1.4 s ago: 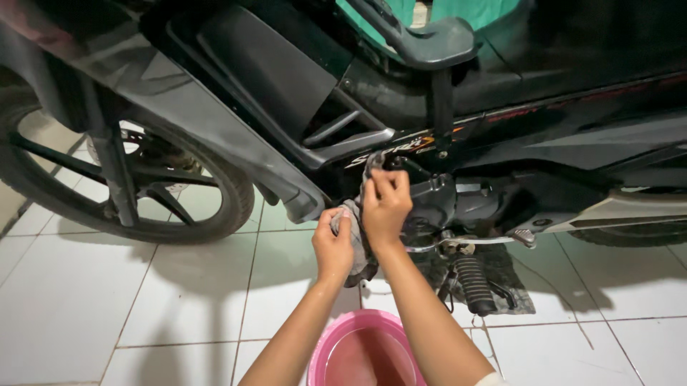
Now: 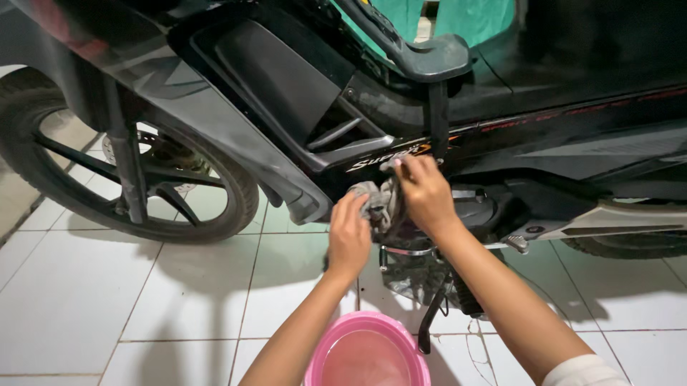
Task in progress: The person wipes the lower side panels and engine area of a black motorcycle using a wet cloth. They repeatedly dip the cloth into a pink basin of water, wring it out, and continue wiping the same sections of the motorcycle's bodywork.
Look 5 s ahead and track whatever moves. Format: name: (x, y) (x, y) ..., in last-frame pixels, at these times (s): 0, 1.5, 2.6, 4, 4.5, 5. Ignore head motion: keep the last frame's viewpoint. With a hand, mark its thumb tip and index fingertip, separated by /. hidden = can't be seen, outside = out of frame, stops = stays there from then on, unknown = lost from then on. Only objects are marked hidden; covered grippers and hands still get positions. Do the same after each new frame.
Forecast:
grey cloth: (380, 203) (409, 175) (397, 184) (366, 245) (364, 236) (401, 176)
left hand: (361, 219)/(364, 196) (407, 182)/(422, 161) (390, 187)/(410, 162) (359, 252)/(358, 234) (359, 243)/(356, 226) (351, 202)/(346, 183)
right hand: (406, 182)/(398, 161) (415, 206)/(422, 185) (414, 208)/(410, 189) (427, 240)/(426, 239) (384, 240)/(379, 232) (469, 170)/(462, 157)

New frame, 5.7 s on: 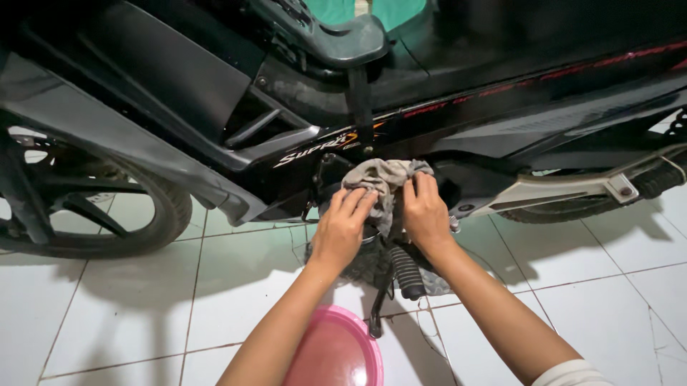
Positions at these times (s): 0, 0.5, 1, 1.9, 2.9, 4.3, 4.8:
grey cloth: (386, 187) (400, 189) (411, 194) (412, 119) (417, 78) (401, 57) (345, 45)
left hand: (358, 218)/(373, 192) (370, 219)/(385, 197) (398, 223)/(406, 207) (387, 165)/(381, 124) (434, 114)/(417, 112) (375, 99)/(372, 71) (358, 105)/(353, 59)
right hand: (408, 197)/(408, 179) (421, 195)/(427, 187) (407, 220)/(413, 221) (445, 90)/(440, 60) (420, 62)/(412, 50) (435, 64)/(430, 43) (357, 81)/(358, 63)

